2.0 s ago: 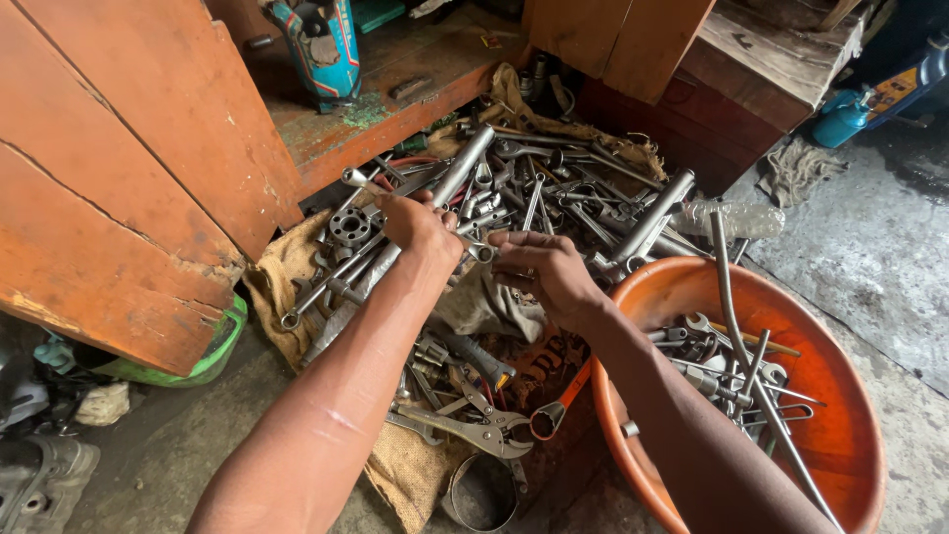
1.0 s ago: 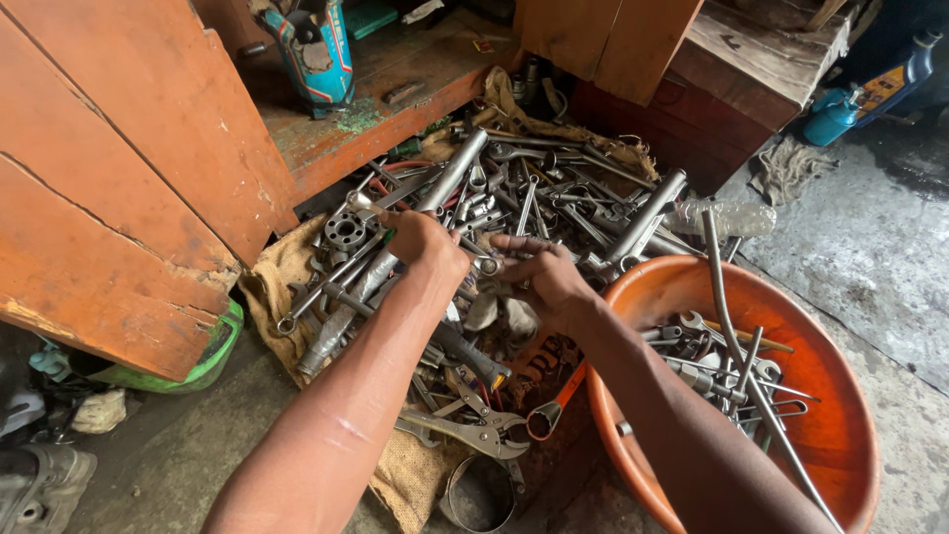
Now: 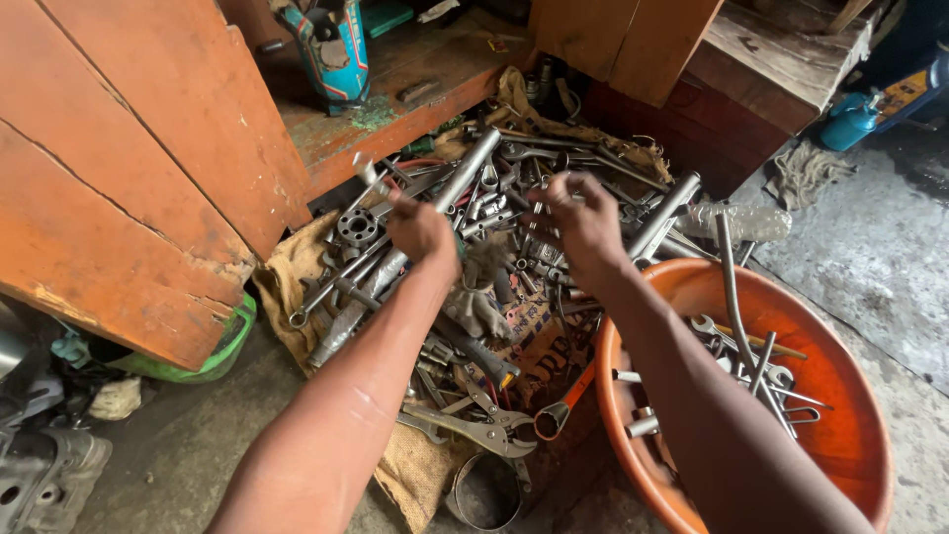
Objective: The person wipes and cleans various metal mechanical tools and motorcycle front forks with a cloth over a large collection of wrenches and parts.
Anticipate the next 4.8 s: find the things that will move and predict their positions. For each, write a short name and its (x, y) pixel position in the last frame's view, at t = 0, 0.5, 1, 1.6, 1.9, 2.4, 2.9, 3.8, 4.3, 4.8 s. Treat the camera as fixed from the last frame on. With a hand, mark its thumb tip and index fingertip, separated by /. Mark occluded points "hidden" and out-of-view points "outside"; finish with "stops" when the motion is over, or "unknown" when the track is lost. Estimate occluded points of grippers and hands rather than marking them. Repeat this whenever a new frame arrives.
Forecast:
dirty grey cloth rag: (482, 282) (504, 253) (524, 283) (515, 314) (511, 319) (524, 289) (526, 288) (528, 289) (513, 282) (514, 272)
large steel ring spanner: (412, 220) (424, 249) (412, 228) (433, 236) (422, 249) (469, 292) (482, 298) (482, 293) (434, 307) (446, 316)
left hand: (399, 182)/(433, 206) (398, 220)/(427, 223) (377, 203)/(411, 216) (417, 197)/(445, 216) (409, 217)/(419, 233) (481, 259)/(477, 282) (501, 268)/(498, 296) (497, 287)/(491, 303) (463, 303)/(459, 321) (469, 291)/(462, 310)
right hand: (558, 185)/(552, 182) (515, 279)/(532, 235) (550, 280)/(535, 261) (503, 299)/(495, 277) (514, 309)/(509, 310) (521, 237)/(514, 228) (538, 241)/(535, 225) (545, 230)/(539, 221) (561, 188)/(554, 196) (525, 261)/(553, 236)

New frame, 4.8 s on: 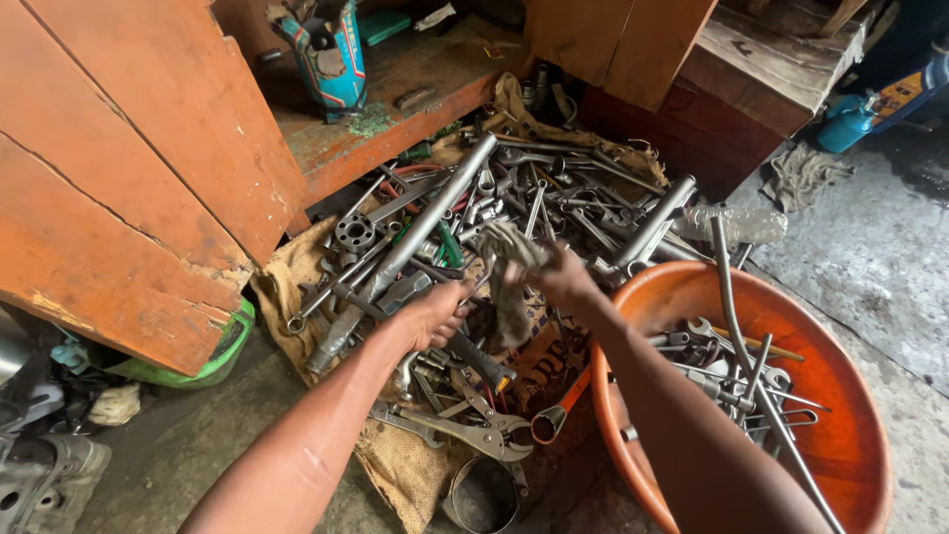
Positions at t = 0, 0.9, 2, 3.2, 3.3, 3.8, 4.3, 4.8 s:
dirty grey cloth rag: (509, 274) (543, 309) (571, 249) (559, 256) (553, 251) (532, 261) (511, 247) (511, 250)
large steel ring spanner: (442, 319) (354, 252) (756, 429) stops
slim steel ring spanner: hidden hidden hidden (524, 219) (524, 221) (555, 222) (518, 229) (499, 223)
left hand: (464, 293)/(456, 312) (342, 224)/(369, 238) (509, 248)/(505, 245) (517, 228)/(516, 230) (518, 232)/(519, 232) (514, 262)/(511, 261) (498, 231)/(518, 248) (504, 223)/(508, 247)
right hand: (519, 263)/(547, 238) (559, 264)/(555, 283) (598, 222)/(605, 216) (574, 211)/(567, 228) (579, 209)/(554, 229) (543, 236)/(542, 231) (508, 225)/(509, 217) (501, 243)/(502, 225)

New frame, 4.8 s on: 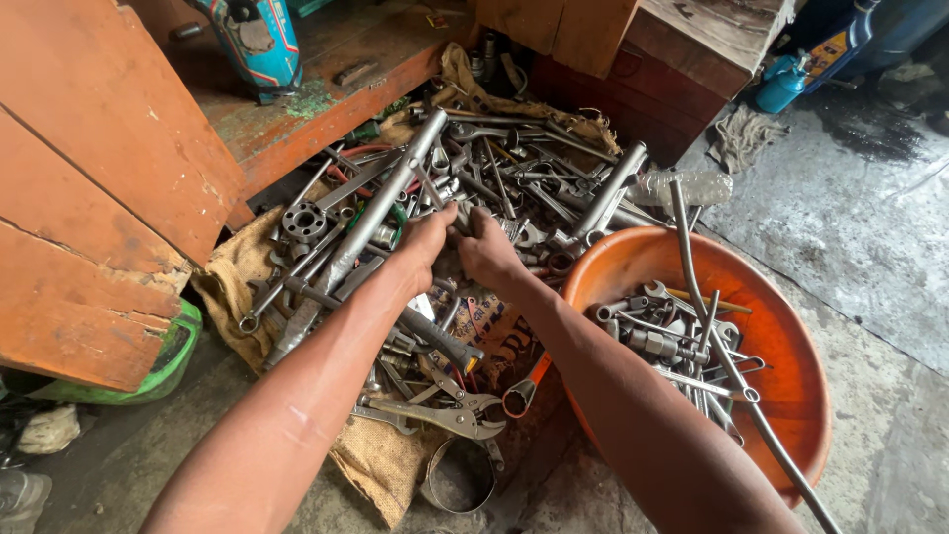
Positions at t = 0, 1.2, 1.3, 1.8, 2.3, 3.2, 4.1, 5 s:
dirty grey cloth rag: (460, 234) (495, 232) (479, 228) (470, 244) (493, 213) (516, 188) (474, 231) (485, 250)
slim steel ring spanner: (445, 208) (408, 205) (420, 208) (486, 172) (525, 176) (505, 225) (451, 250) (408, 258)
left hand: (451, 207)/(457, 231) (405, 194)/(413, 200) (420, 196)/(426, 206) (467, 212)/(468, 241) (460, 219)/(442, 244) (484, 258)/(483, 272) (458, 267)/(464, 274) (443, 231)/(437, 237)
right hand: (449, 227)/(448, 209) (508, 201)/(492, 212) (488, 195)/(473, 202) (474, 199)/(466, 222) (521, 186)/(504, 222) (552, 163)/(533, 180) (480, 216)/(474, 228) (508, 245)/(493, 233)

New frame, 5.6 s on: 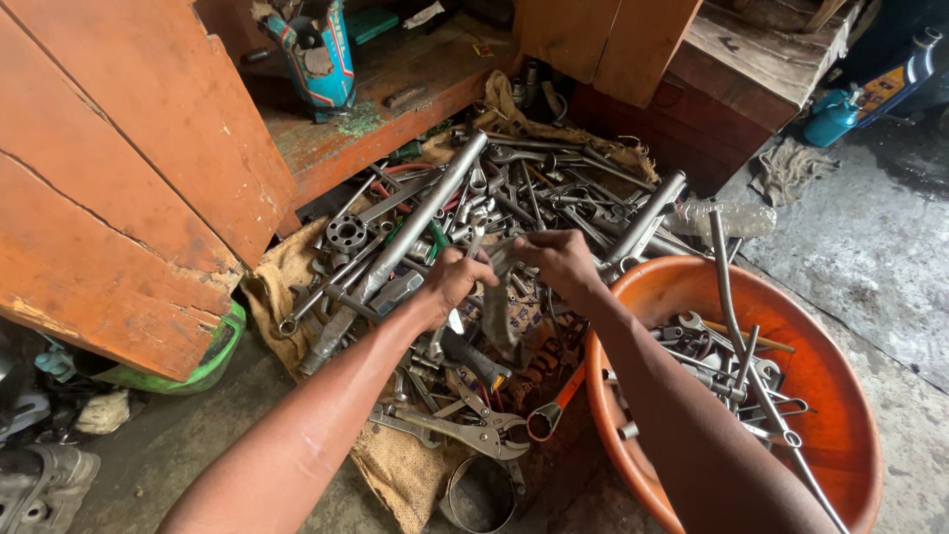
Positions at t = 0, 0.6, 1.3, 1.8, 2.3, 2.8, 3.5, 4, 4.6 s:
dirty grey cloth rag: (500, 294) (528, 287) (513, 292) (514, 293) (522, 288) (501, 292) (505, 295) (528, 282) (489, 237)
slim steel ring spanner: (457, 289) (458, 294) (475, 292) (479, 296) (466, 300) (462, 270) (458, 281) (472, 223) (452, 262)
left hand: (493, 283)/(487, 277) (470, 235)/(492, 255) (494, 242)/(505, 263) (499, 243)/(502, 269) (485, 251)/(488, 273) (493, 257)/(479, 274) (486, 256)/(476, 276) (503, 206)/(494, 238) (475, 253)/(479, 265)
right hand: (519, 244)/(512, 247) (533, 218)/(537, 228) (525, 222)/(517, 209) (528, 228)/(516, 227) (527, 235)/(519, 213) (513, 199)/(508, 212) (503, 268)/(508, 251) (534, 263)/(545, 253) (510, 235)/(501, 231)

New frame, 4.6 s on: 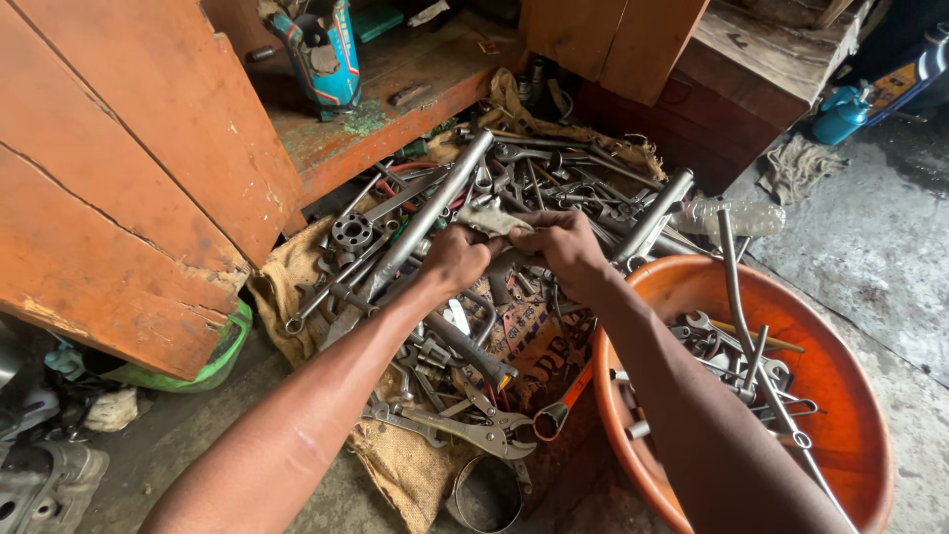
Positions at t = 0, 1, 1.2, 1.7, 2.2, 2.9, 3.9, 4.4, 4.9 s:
dirty grey cloth rag: (497, 234) (528, 283) (527, 282) (504, 317) (479, 308) (493, 310) (487, 308) (504, 293) (502, 289)
slim steel ring spanner: (460, 260) (459, 258) (447, 254) (408, 222) (412, 218) (414, 227) (415, 256) (429, 255) (420, 241)
left hand: (482, 250)/(486, 262) (482, 223)/(486, 255) (426, 191)/(444, 212) (329, 178)/(371, 199) (329, 188)/(370, 203) (317, 210)/(368, 205) (330, 216)/(370, 230) (365, 193)/(410, 215) (341, 222)/(390, 211)
right hand: (518, 232)/(508, 228) (554, 244)/(539, 242) (541, 245)/(527, 253) (497, 275)/(488, 282) (489, 261)/(482, 257) (497, 257)/(488, 237) (492, 260)/(483, 273) (566, 171)/(555, 183) (488, 283)/(489, 285)

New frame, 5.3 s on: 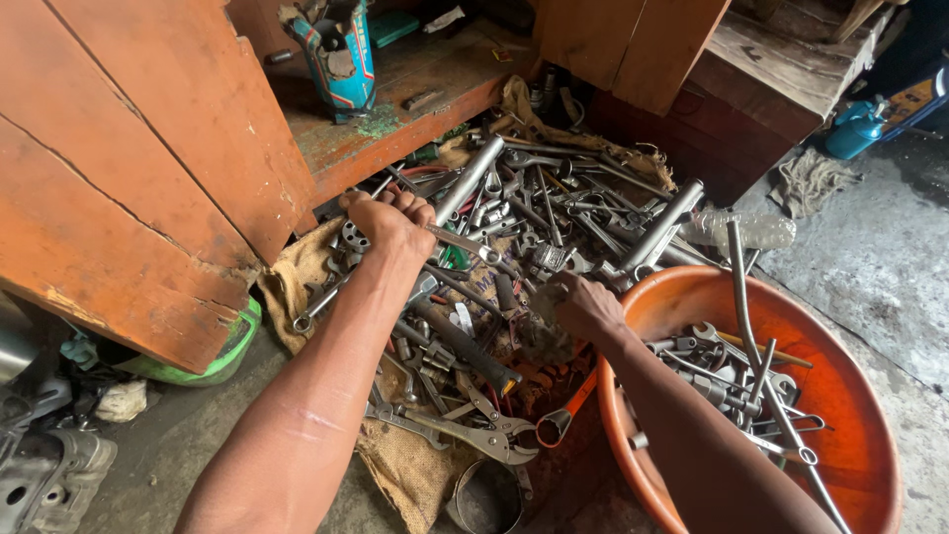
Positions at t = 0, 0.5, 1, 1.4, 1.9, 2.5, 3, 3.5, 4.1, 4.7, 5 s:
dirty grey cloth rag: (546, 319) (553, 320) (554, 305) (553, 302) (547, 306) (536, 306) (534, 304) (555, 308) (493, 297) (506, 282) (529, 276)
slim steel ring spanner: (427, 228) (431, 237) (459, 253) (469, 257) (471, 258) (474, 266) (461, 287) (466, 302) (386, 293) (413, 296) (464, 322)
left hand: (352, 192)/(384, 199) (370, 189)/(396, 206) (499, 238)/(504, 243) (502, 256)/(508, 249) (506, 256)/(512, 253) (494, 270)/(498, 278) (494, 288)/(489, 291) (515, 315)/(514, 321) (433, 288)/(432, 282) (457, 291)/(452, 300) (499, 258)/(502, 286)
right hand: (556, 293)/(547, 292) (546, 300)/(549, 304) (553, 264)/(540, 258) (556, 256)/(544, 255) (540, 255)/(530, 250) (530, 261)/(527, 248) (538, 248)/(528, 252) (577, 222)/(564, 210) (581, 203)/(552, 188) (594, 208)/(572, 196) (535, 272)/(566, 230)

